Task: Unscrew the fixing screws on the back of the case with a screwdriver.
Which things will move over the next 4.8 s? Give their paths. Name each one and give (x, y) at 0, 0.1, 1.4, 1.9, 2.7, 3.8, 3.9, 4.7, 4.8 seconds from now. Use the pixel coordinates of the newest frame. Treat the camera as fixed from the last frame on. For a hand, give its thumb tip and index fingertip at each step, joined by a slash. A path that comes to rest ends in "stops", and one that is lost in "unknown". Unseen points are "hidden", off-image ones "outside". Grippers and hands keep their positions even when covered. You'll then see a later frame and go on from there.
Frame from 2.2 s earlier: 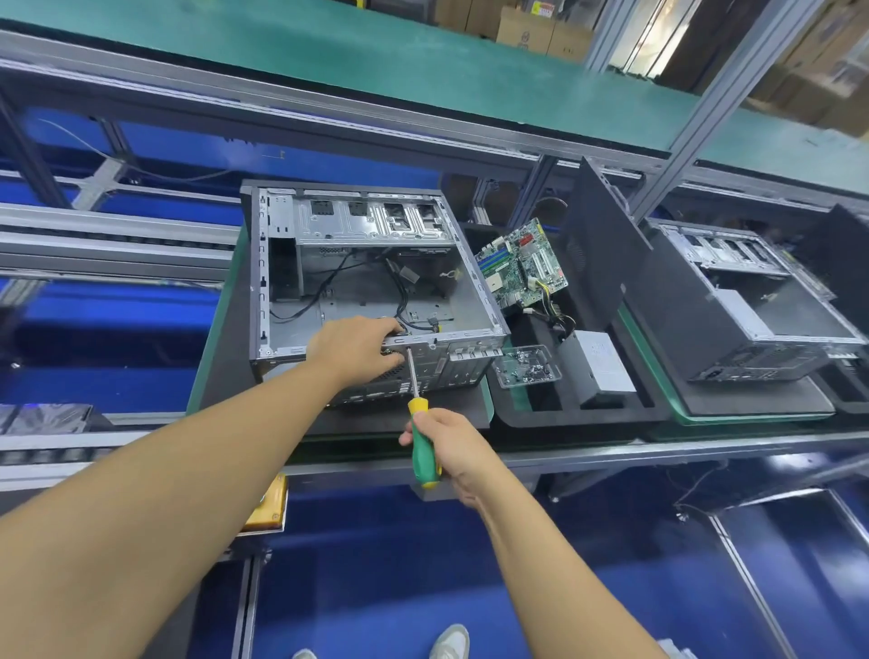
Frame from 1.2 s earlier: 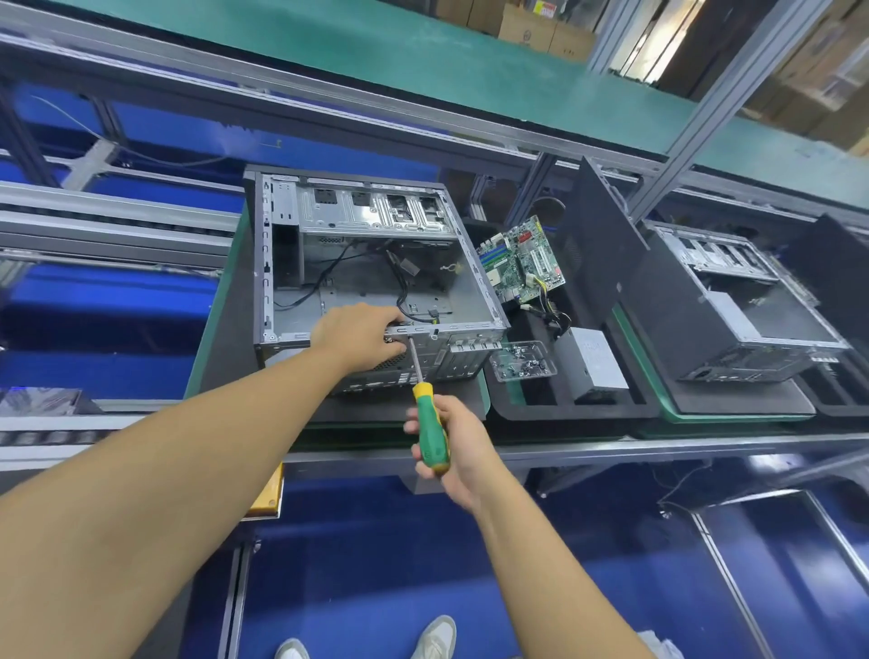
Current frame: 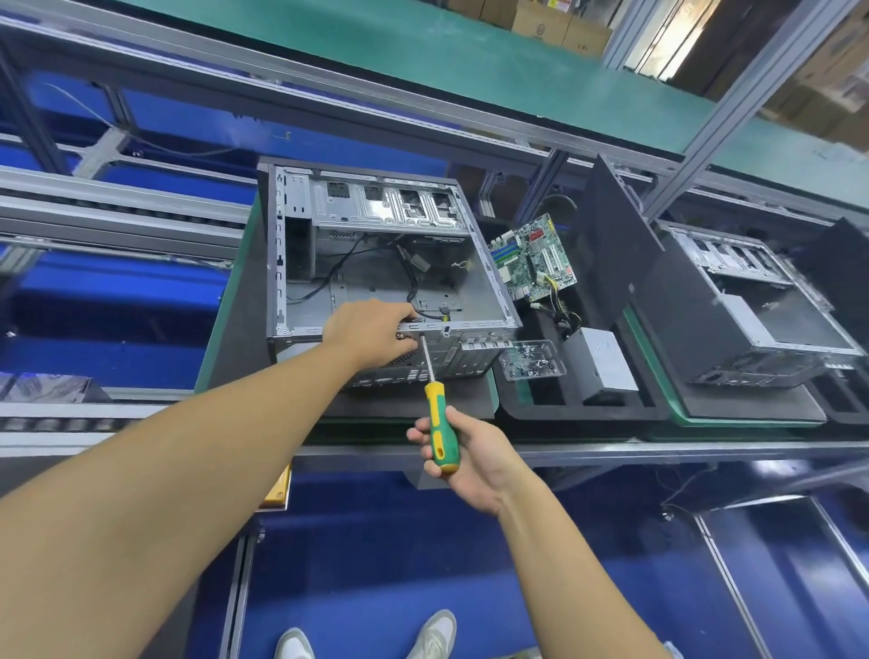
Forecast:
green and yellow screwdriver: (439, 409) (442, 408) (438, 409) (443, 411) (441, 409) (445, 415) (444, 412) (617, 415) (623, 420)
left hand: (417, 337)/(413, 313) (416, 336)/(412, 311) (417, 338)/(413, 313) (415, 338)/(410, 313) (418, 337)/(414, 312) (431, 335)/(430, 345) (430, 336)/(429, 343) (546, 367)/(547, 377) unknown
right hand: (443, 412)/(417, 430) (437, 408)/(437, 424) (438, 402)/(422, 417) (437, 402)/(424, 420) (422, 413)/(433, 416) (431, 412)/(442, 402) (429, 410)/(443, 400) (601, 409)/(599, 408) (610, 416)/(604, 416)

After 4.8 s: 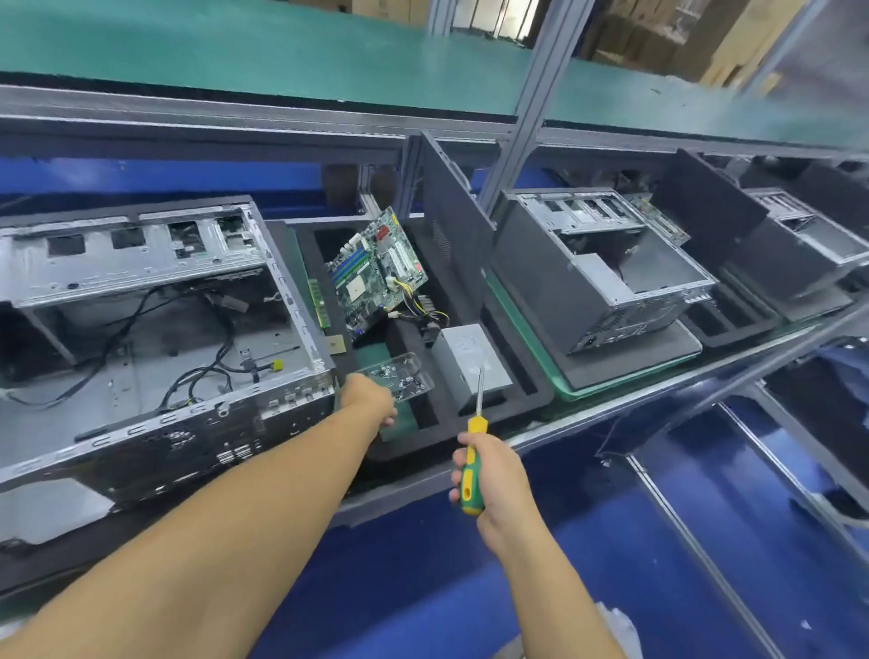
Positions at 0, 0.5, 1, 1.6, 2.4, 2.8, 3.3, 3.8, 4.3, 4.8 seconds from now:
green and yellow screwdriver: (475, 443) (446, 425) (225, 517) (149, 581) (138, 577) (131, 569) (168, 555) (139, 582) (150, 579) (155, 577)
right hand: (460, 442)/(455, 444) (445, 423)/(424, 419) (204, 526)/(212, 510) (138, 564)/(122, 559) (134, 568)/(116, 570) (125, 572)/(113, 568) (164, 565)/(161, 585) (121, 576)/(133, 591) (129, 579)/(135, 589) (152, 573)/(132, 597)

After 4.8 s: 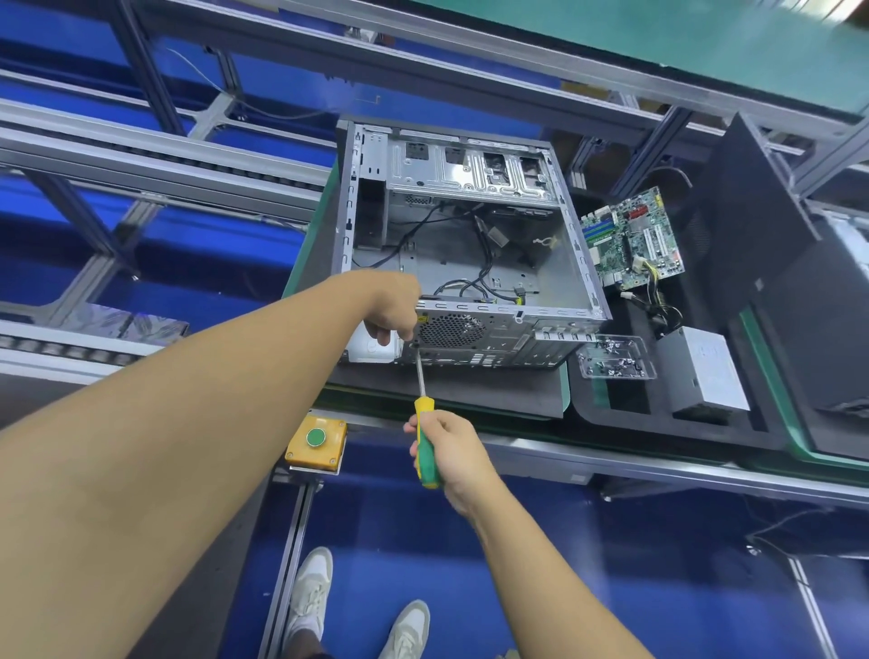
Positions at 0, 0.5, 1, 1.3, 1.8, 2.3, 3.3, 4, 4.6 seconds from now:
left hand: (405, 329)/(396, 323) (405, 330)/(395, 324) (405, 329)/(396, 324) (405, 328)/(396, 323) (405, 328)/(395, 322) (404, 329)/(396, 322) (406, 328)/(396, 322) (407, 330)/(399, 324) (423, 317)/(422, 314)
right hand: (424, 418)/(409, 428) (421, 411)/(393, 427) (416, 415)/(381, 424) (415, 416)/(410, 439) (422, 418)/(404, 424) (428, 415)/(400, 420) (424, 417)/(396, 429) (412, 422)/(415, 425) (421, 417)/(413, 422)

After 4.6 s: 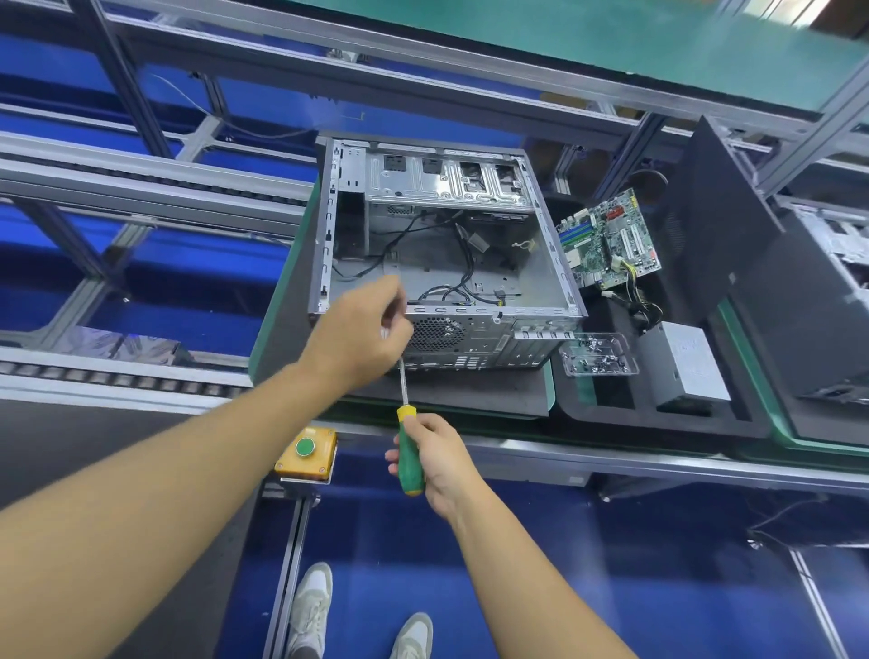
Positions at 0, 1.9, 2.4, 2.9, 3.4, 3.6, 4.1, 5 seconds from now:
green and yellow screwdriver: (409, 431) (666, 448) (563, 394) (464, 425) (461, 418) (464, 417) (466, 425) (473, 416)
left hand: (400, 320)/(400, 318) (610, 367)/(612, 362) (506, 304)/(519, 278) (417, 342)/(438, 329) (418, 342)/(435, 331) (418, 341)/(434, 333) (419, 342)/(431, 335) (419, 341)/(447, 309)
right hand: (406, 420)/(399, 426) (662, 433)/(655, 434) (564, 381)/(563, 374) (457, 424)/(456, 399) (460, 416)/(457, 386) (464, 413)/(458, 385) (465, 411)/(451, 418) (464, 411)/(472, 426)

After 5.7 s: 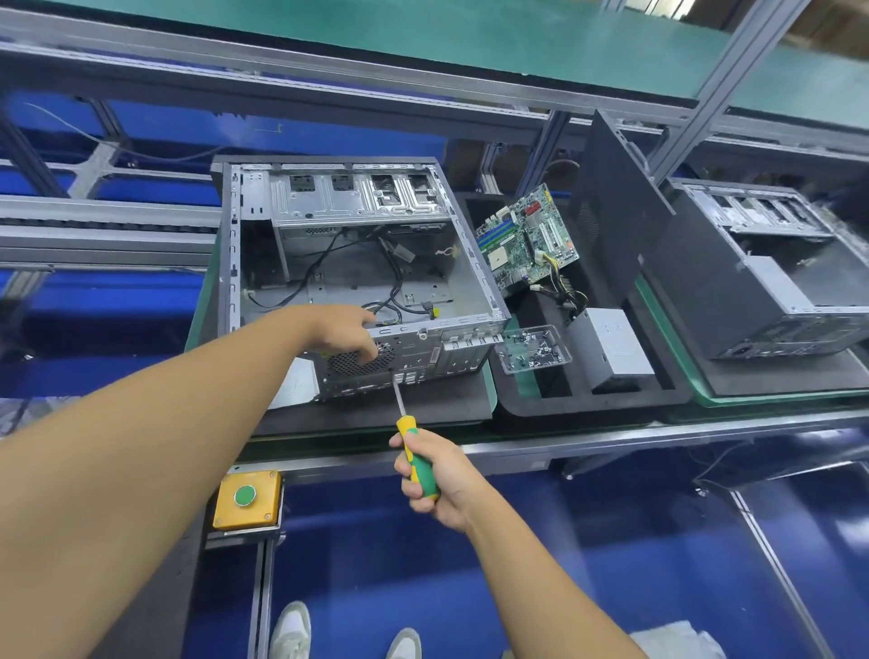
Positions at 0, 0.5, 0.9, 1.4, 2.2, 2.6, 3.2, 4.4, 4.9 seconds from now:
left hand: (369, 360)/(363, 341) (367, 361)/(367, 336) (367, 362)/(369, 330) (364, 359)/(369, 324) (364, 359)/(371, 326) (365, 357)/(371, 326) (365, 357)/(372, 325) (365, 361)/(368, 339) (365, 362)/(370, 343)
right hand: (406, 440)/(398, 447) (420, 440)/(389, 450) (418, 441)/(416, 438) (412, 443)/(408, 452) (419, 441)/(408, 441) (418, 440)/(419, 446) (413, 442)/(409, 462) (405, 449)/(411, 452) (399, 452)/(411, 448)

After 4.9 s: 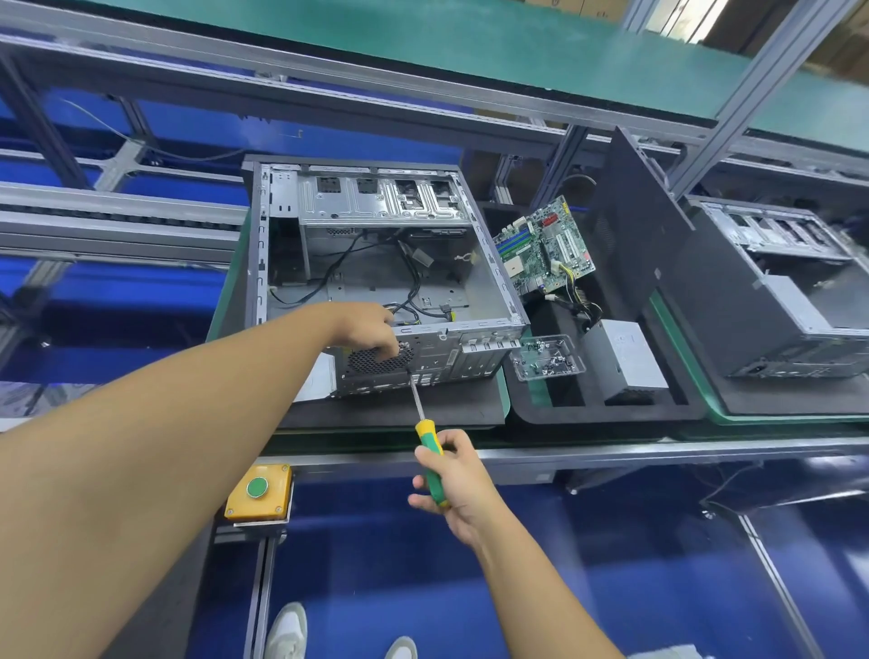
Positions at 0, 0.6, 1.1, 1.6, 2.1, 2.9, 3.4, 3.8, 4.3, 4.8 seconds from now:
green and yellow screwdriver: (430, 444) (432, 443) (428, 446) (432, 446) (586, 448) (617, 417) (461, 382) (381, 419) (379, 430) (377, 428)
left hand: (385, 360)/(389, 342) (409, 330)/(408, 309) (411, 372)/(411, 378) (411, 376)/(411, 377) (546, 406)/(551, 425) (602, 305)/(613, 306) (355, 367)/(375, 328) (359, 348)/(369, 316) (360, 343)/(368, 313) (362, 341)/(366, 313)
right hand: (414, 451)/(425, 448) (422, 443)/(421, 446) (425, 446)/(426, 442) (439, 442)/(424, 445) (585, 439)/(571, 442) (620, 416)/(603, 418) (461, 384)/(455, 378) (376, 410)/(365, 393) stops

